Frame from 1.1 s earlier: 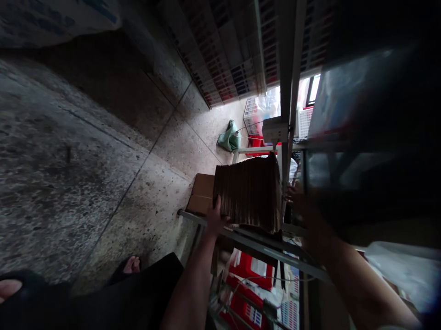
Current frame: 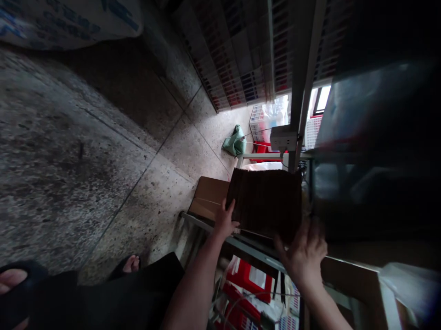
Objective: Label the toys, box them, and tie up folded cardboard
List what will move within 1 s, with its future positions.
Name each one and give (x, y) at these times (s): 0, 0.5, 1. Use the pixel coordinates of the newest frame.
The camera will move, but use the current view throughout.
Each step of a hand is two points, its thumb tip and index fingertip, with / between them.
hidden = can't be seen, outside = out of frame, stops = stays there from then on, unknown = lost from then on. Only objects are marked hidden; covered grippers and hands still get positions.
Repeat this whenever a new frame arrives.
stack of folded brown cardboard: (265, 204) (277, 210) (258, 206)
left hand: (238, 225)/(235, 201) (244, 237)/(249, 216) (219, 226)/(222, 215)
right hand: (283, 233)/(310, 218) (240, 191)/(235, 181) (220, 195)/(222, 183)

